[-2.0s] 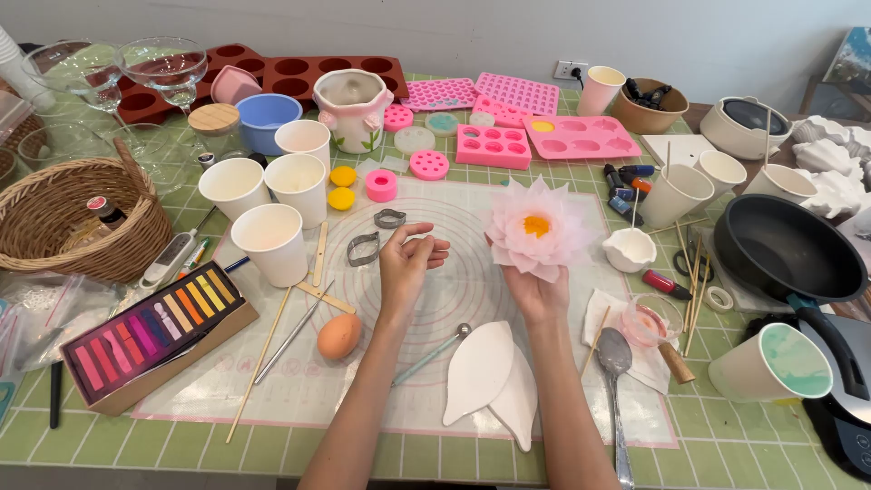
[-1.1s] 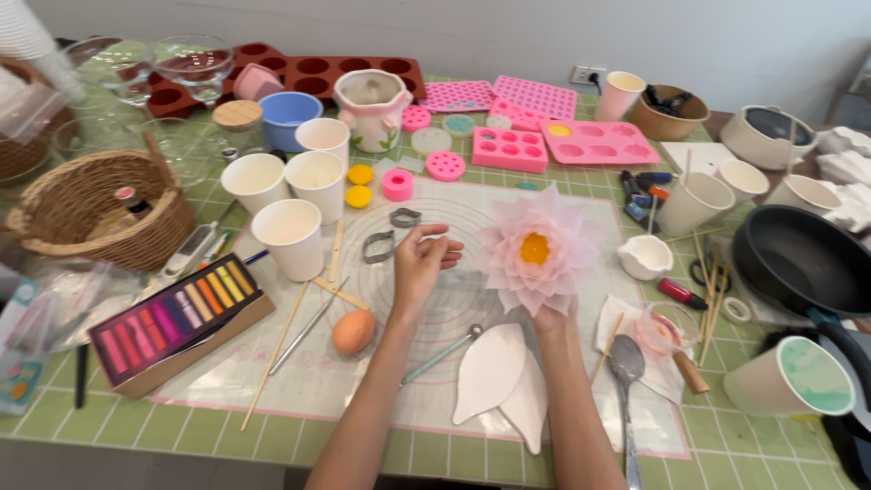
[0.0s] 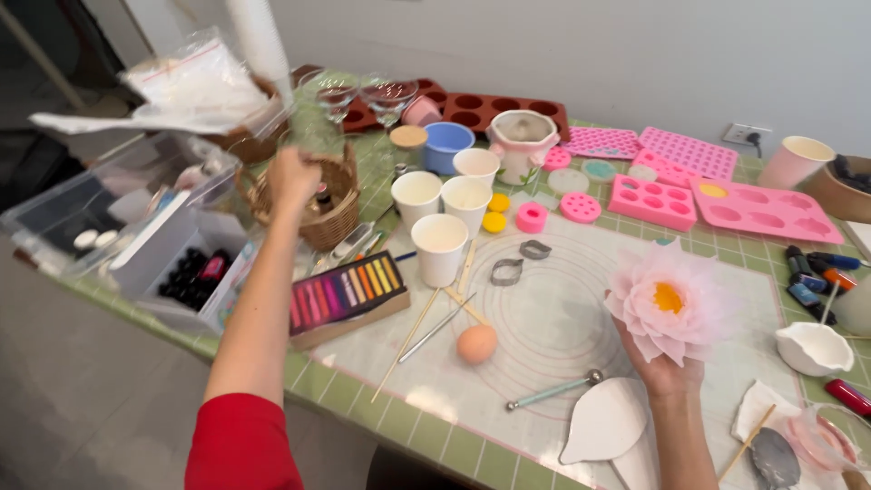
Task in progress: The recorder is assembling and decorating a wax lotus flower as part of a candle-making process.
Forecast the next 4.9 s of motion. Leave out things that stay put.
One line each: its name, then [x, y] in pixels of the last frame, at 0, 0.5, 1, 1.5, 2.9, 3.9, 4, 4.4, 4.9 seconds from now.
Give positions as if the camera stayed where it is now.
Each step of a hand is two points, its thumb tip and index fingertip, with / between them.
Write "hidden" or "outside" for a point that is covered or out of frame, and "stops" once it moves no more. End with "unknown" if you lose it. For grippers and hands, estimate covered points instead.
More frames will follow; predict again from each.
pink wax lotus flower: [667, 301] [645, 305] [638, 300] [639, 296] [638, 297] [629, 298] [626, 299] stops
small dark glass bottle: [324, 201] [410, 232] [503, 266] [528, 269] [528, 291] [567, 255] [585, 253] [623, 260] [630, 271]
small bottle cap with red sticker: [321, 189] [395, 212] [466, 234] [533, 255] [536, 280] [541, 308] stops
left hand: [312, 168]/[309, 156] [301, 175]/[293, 182] [505, 231]/[512, 223] [548, 252]/[553, 263] [549, 286]/[535, 286] [564, 283]/[559, 248] [577, 272]/[584, 241] [600, 261]/[618, 247] [623, 262]/[637, 254]
right hand: [699, 284]/[666, 260] [685, 293]/[644, 268] [671, 288]/[641, 267] [675, 290]/[645, 265] [670, 291]/[641, 269] [665, 291]/[629, 265] [658, 291]/[621, 267] [650, 292]/[613, 272] [647, 293]/[628, 276]

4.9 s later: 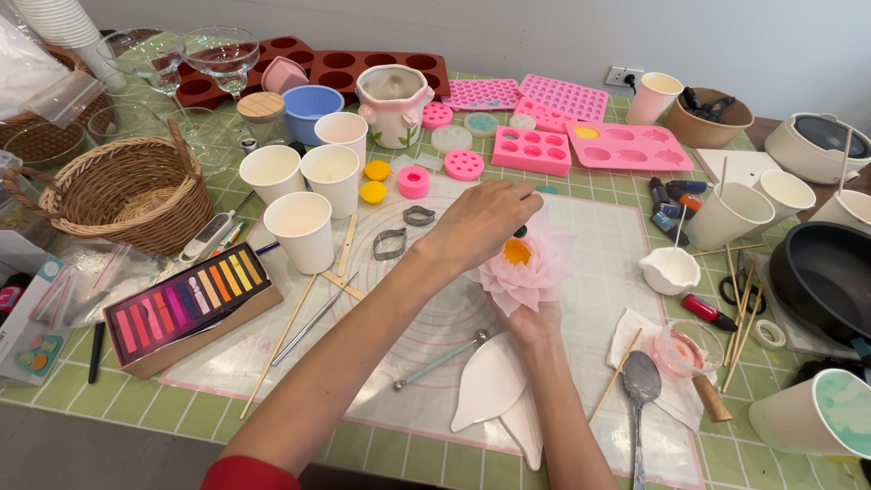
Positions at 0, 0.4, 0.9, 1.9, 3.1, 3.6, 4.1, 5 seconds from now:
pink wax lotus flower: [521, 261] [523, 263] [528, 256] [542, 259] [540, 253] [544, 256] stops
small dark glass bottle: [519, 229] [519, 229] [478, 188] [440, 201] hidden hidden [413, 286] [407, 287]
small bottle cap with red sticker: [437, 279] [437, 279] [437, 279] [437, 279] [437, 279] [424, 269] [411, 259] [404, 272]
left hand: [512, 221]/[523, 211] [506, 220]/[524, 213] [490, 208]/[479, 181] [447, 216]/[440, 188] [429, 286]/[423, 252] [442, 265]/[451, 255] [416, 257]/[409, 251] [425, 286]/[406, 267]
right hand: [540, 248]/[522, 233] [542, 250]/[523, 233] [554, 248]/[521, 229] [568, 250]/[547, 229] stops

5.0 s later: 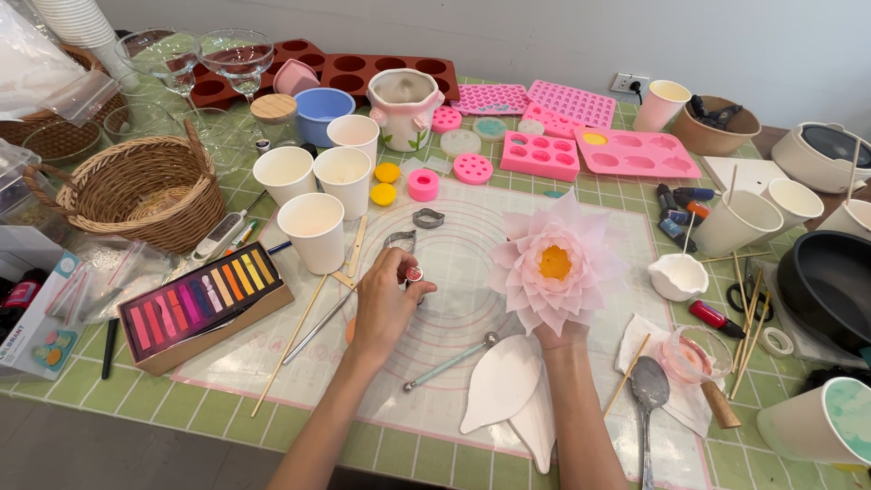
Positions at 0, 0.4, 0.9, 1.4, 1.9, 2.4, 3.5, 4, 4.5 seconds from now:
pink wax lotus flower: [555, 263] [556, 264] [567, 274] [571, 274] [583, 264] [574, 263] [566, 262] stops
small dark glass bottle: [415, 289] [414, 288] [409, 289] [409, 288] [406, 285] [403, 284] [406, 283] [417, 274] [413, 270]
left hand: [433, 287]/[414, 268] [422, 288]/[422, 267] [421, 285]/[424, 268] [422, 280]/[420, 265] [421, 278]/[414, 268] [428, 270]/[400, 265] [417, 281]/[409, 257] [430, 268]/[420, 256] [428, 261]/[412, 258]
right hand: [579, 250]/[549, 233] [580, 252]/[550, 233] [587, 262]/[564, 241] [597, 267]/[577, 237] [595, 263]/[576, 230] [588, 261]/[565, 233] [582, 261]/[567, 237] [583, 261]/[568, 238] [577, 256]/[560, 234]

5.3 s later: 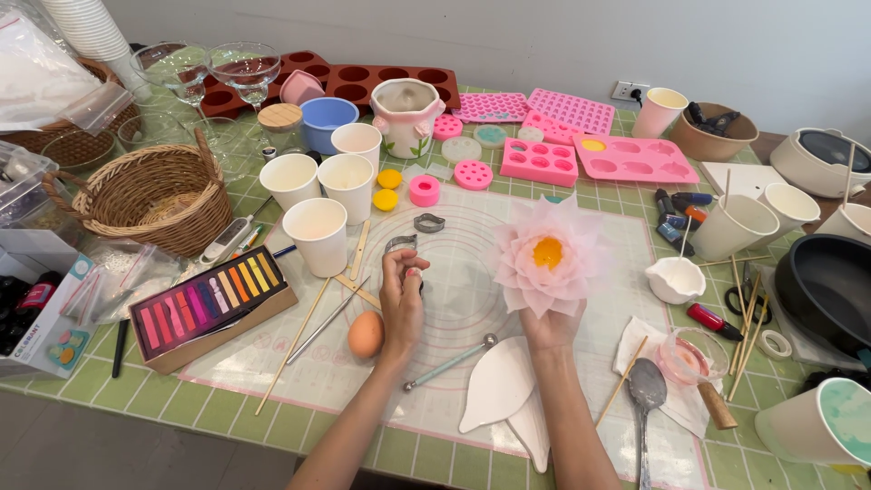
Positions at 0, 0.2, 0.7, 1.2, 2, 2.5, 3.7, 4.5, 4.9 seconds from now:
pink wax lotus flower: [547, 255] [545, 256] [561, 272] [531, 253] [522, 252] [537, 257] [540, 232] [515, 226] [540, 255]
left hand: [413, 274]/[414, 255] [411, 271]/[416, 257] [464, 252]/[470, 242] [439, 199]/[474, 204] [517, 163]/[515, 174] [468, 172]/[497, 191] [445, 235]/[485, 236] [426, 212]/[494, 212] [458, 206]/[516, 222]
right hand: [574, 259]/[549, 229] [584, 275]/[559, 239] [582, 267]/[566, 249] [559, 255]/[535, 230] [545, 256]/[514, 228] [565, 258]/[536, 232] [559, 258]/[539, 231] [560, 253]/[525, 228] [565, 255]/[545, 229]

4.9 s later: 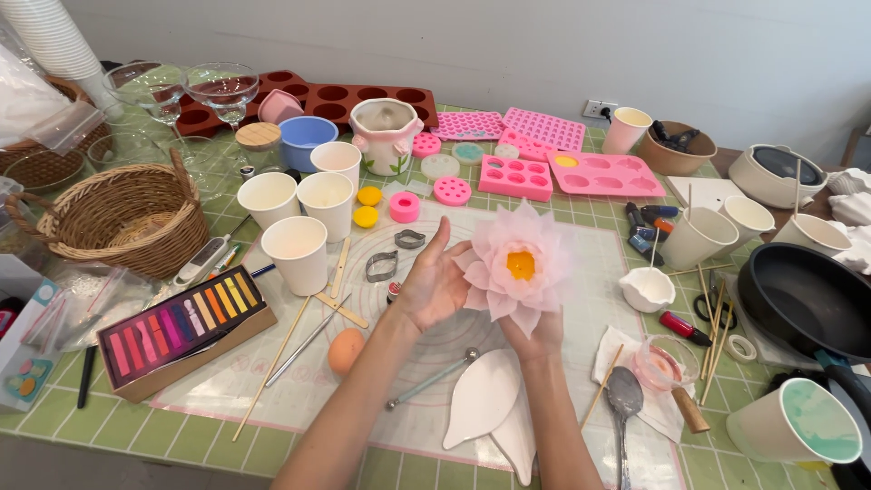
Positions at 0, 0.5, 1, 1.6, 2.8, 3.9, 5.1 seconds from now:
pink wax lotus flower: [520, 265] [526, 279] [538, 277] [523, 270] [520, 286] [532, 278] [500, 266]
left hand: [440, 219]/[496, 233] [491, 209]/[505, 223] [465, 260]/[483, 258] [510, 311]/[491, 259] [487, 302]/[502, 254] [444, 267]/[475, 269] [392, 259]/[463, 248]
right hand: [544, 265]/[524, 240] [545, 272]/[529, 251] [562, 275]/[543, 247] [539, 284]/[523, 255] [546, 280]/[525, 252] [565, 274]/[545, 265] [538, 269]/[511, 246]

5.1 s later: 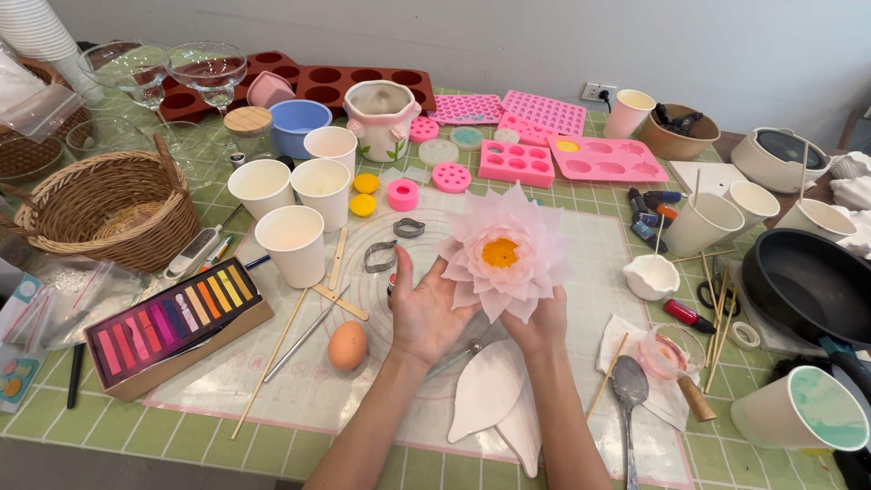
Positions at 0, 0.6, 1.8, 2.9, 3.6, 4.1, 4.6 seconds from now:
pink wax lotus flower: [502, 253] [514, 266] [530, 279] [530, 281] [535, 270] [534, 255] [530, 255]
left hand: [392, 247]/[465, 235] [469, 232]/[481, 201] [447, 230]/[495, 214] [448, 236]/[497, 218] [436, 225]/[479, 216] [449, 229]/[481, 224] [447, 231]/[478, 225]
right hand: [541, 256]/[513, 233] [541, 260]/[509, 243] [554, 264]/[525, 249] [555, 265]/[525, 250] [559, 255]/[531, 247] [557, 259]/[532, 235] [555, 261]/[532, 236]

